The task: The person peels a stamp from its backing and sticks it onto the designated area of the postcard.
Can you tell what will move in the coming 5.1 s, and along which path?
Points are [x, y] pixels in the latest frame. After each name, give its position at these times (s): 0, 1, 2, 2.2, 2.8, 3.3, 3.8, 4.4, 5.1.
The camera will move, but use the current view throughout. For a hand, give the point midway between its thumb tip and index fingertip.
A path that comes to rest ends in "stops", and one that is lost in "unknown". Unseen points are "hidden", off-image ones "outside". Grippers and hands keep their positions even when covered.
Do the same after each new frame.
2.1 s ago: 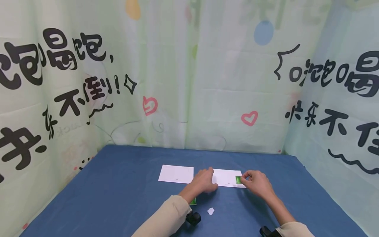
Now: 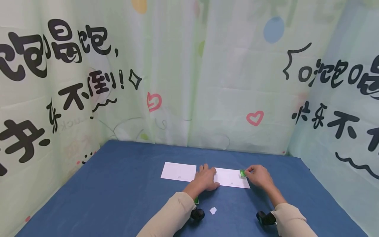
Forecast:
right hand: [250, 172] [250, 172] [249, 173] [250, 173] [249, 174] [249, 174] [249, 171] [250, 166] [243, 169]

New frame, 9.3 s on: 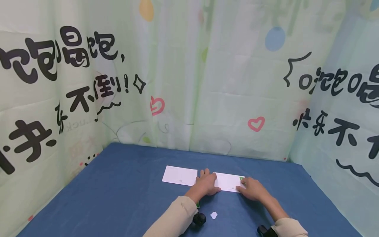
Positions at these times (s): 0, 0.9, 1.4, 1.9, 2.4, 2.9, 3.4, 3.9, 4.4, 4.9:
left hand: [222, 182] [222, 182] [222, 183] [222, 183] [222, 183] [223, 182] [222, 182] [220, 181] [215, 180] [207, 177]
right hand: [243, 184] [244, 182] [248, 175] [247, 174] [244, 174] [238, 177] [231, 182] [226, 185] [223, 187] [218, 186]

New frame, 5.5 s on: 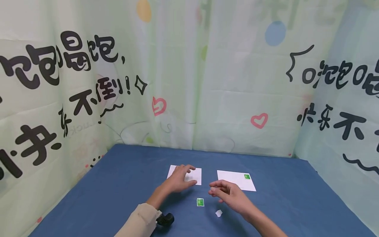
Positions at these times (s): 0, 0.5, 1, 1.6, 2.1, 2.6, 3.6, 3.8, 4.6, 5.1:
left hand: [201, 174] [194, 174] [188, 173] [183, 174] [182, 175] [181, 176] stops
right hand: [215, 185] [212, 184] [209, 185] [206, 188] [205, 192] [205, 196] [204, 199] stops

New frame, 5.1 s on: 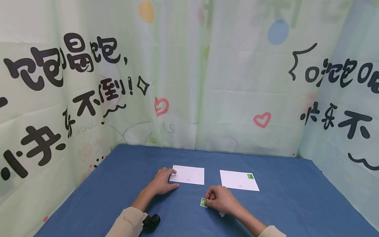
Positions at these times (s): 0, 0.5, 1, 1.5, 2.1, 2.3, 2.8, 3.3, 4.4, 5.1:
green postage stamp: [204, 202] [204, 203] [205, 201] [205, 199] [204, 196] [205, 192] [206, 188] [207, 182] [207, 177] [206, 177]
left hand: [183, 178] [183, 178] [184, 178] [186, 178] [192, 176] [193, 175] [198, 175] [204, 176] [211, 180] [211, 178]
right hand: [210, 200] [210, 199] [212, 198] [212, 196] [211, 193] [212, 190] [213, 186] [215, 181] stops

